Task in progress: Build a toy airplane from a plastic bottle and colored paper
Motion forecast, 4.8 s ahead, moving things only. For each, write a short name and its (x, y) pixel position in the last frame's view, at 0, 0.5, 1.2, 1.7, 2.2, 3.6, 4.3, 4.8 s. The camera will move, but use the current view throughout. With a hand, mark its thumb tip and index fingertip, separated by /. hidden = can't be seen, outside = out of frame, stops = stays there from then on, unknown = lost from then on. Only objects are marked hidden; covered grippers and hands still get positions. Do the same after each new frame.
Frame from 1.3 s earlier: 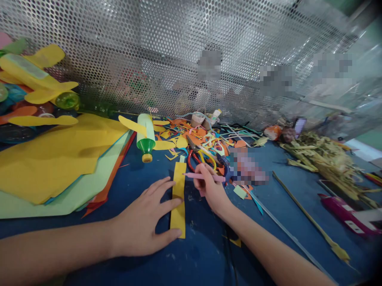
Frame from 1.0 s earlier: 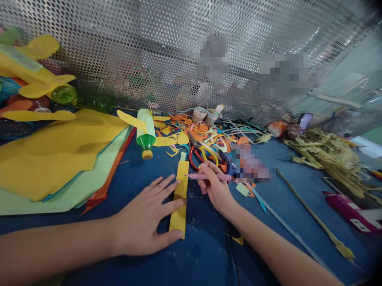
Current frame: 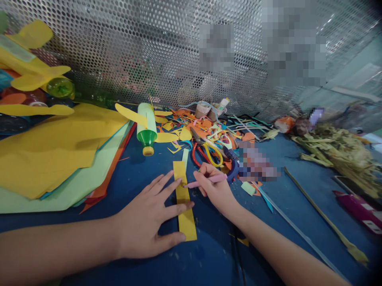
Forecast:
right hand: (194, 171)/(203, 182) (193, 172)/(203, 182) (187, 178)/(196, 185) (189, 179)/(202, 185) (195, 173)/(207, 181) (192, 171)/(197, 176) (191, 172)/(200, 180) (189, 173)/(199, 181)

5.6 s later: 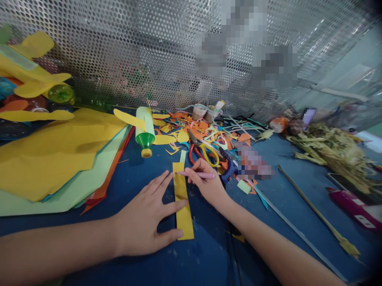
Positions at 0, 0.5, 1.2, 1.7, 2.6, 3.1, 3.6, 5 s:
yellow paper strip: (183, 200) (183, 200) (183, 200) (183, 200) (184, 195) (183, 191) (182, 188) (171, 201)
pink pen: (196, 174) (198, 173) (200, 174) (203, 177) (212, 168) (208, 178) (202, 180) (207, 173)
right hand: (187, 169)/(193, 175) (188, 167)/(194, 172) (193, 166)/(201, 173) (196, 171)/(203, 176) (212, 156)/(207, 167) (198, 166)/(205, 178) (190, 171)/(200, 179) (201, 161)/(202, 172)

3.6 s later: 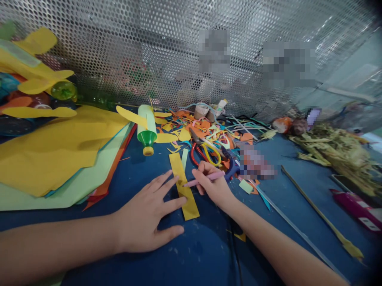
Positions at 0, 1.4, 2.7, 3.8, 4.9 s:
yellow paper strip: (184, 187) (173, 199) (190, 210) (190, 211) hidden
pink pen: (204, 179) (209, 172) (203, 182) (199, 180) (200, 175)
left hand: (180, 229)/(188, 201) (182, 229)/(180, 202) (170, 245)/(191, 213) (170, 245)/(190, 212) unknown
right hand: (192, 169)/(202, 178) (203, 160)/(204, 171) (191, 174)/(202, 183) (187, 173)/(196, 179) (188, 169)/(196, 174)

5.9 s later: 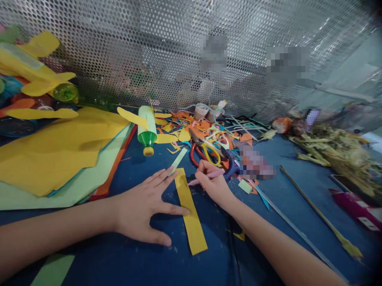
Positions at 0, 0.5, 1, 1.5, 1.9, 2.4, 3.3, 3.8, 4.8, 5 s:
yellow paper strip: (190, 210) (190, 210) (190, 210) (196, 217) (194, 220) (191, 220) (198, 213) (194, 211) (170, 158) (173, 165)
pink pen: (206, 177) (206, 180) (213, 169) (202, 165) (192, 160) (190, 162) (187, 155) hidden hidden hidden
scissors with red and yellow handles: (202, 147) (202, 147) (202, 147) (202, 147) (202, 147) (202, 147) (202, 147) (197, 142) (207, 137) (205, 142)
right hand: (195, 173)/(204, 177) (195, 176)/(206, 179) (208, 157)/(206, 167) (197, 167)/(195, 157) (194, 168)/(194, 157) (194, 167)/(194, 160) (193, 160)/(186, 158) (196, 142)/(196, 143) (190, 146)/(187, 149) (180, 159)/(188, 156)

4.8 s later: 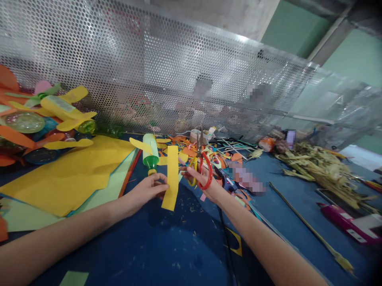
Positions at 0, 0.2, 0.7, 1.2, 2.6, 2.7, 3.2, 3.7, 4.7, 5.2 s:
yellow paper strip: (172, 178) (175, 184) (166, 179) (160, 168) (163, 172) stops
scissors with red and yellow handles: (200, 160) (198, 164) (186, 174) (179, 184) stops
left hand: (170, 186)/(167, 184) (173, 192)/(170, 190) (166, 172)/(167, 174) (160, 162)/(162, 164) (162, 166)/(163, 169) (162, 166)/(163, 169) (162, 165)/(164, 169) (162, 166)/(163, 170) stops
right hand: (188, 168)/(186, 170) (180, 178)/(186, 176) (181, 181)/(178, 187) (175, 192)/(183, 197) (176, 193)/(189, 196) (176, 193)/(189, 196) (175, 192)/(189, 197) (175, 192)/(187, 199) (176, 190)/(187, 200) (181, 186)/(186, 206)

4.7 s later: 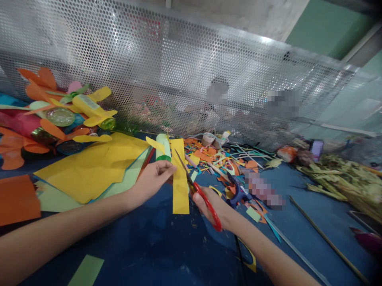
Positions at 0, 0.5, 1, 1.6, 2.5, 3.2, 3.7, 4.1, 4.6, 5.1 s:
yellow paper strip: (180, 176) (179, 174) (184, 177) (183, 177) (180, 178) (182, 182) (182, 181) (181, 181) (182, 182) (179, 186)
left hand: (178, 168)/(177, 173) (179, 169)/(178, 172) (179, 169)/(179, 173) (179, 170)/(179, 173) (177, 163)/(177, 167) (179, 167)/(179, 171) (179, 168)/(179, 171) (179, 168)/(180, 171) (179, 168)/(178, 172) (174, 160)/(177, 166)
right hand: (191, 192)/(199, 204) (195, 188)/(198, 209) (195, 188)/(196, 210) (193, 188)/(195, 209) (191, 191)/(197, 209) (191, 192)/(191, 206) (189, 191)/(195, 210) stops

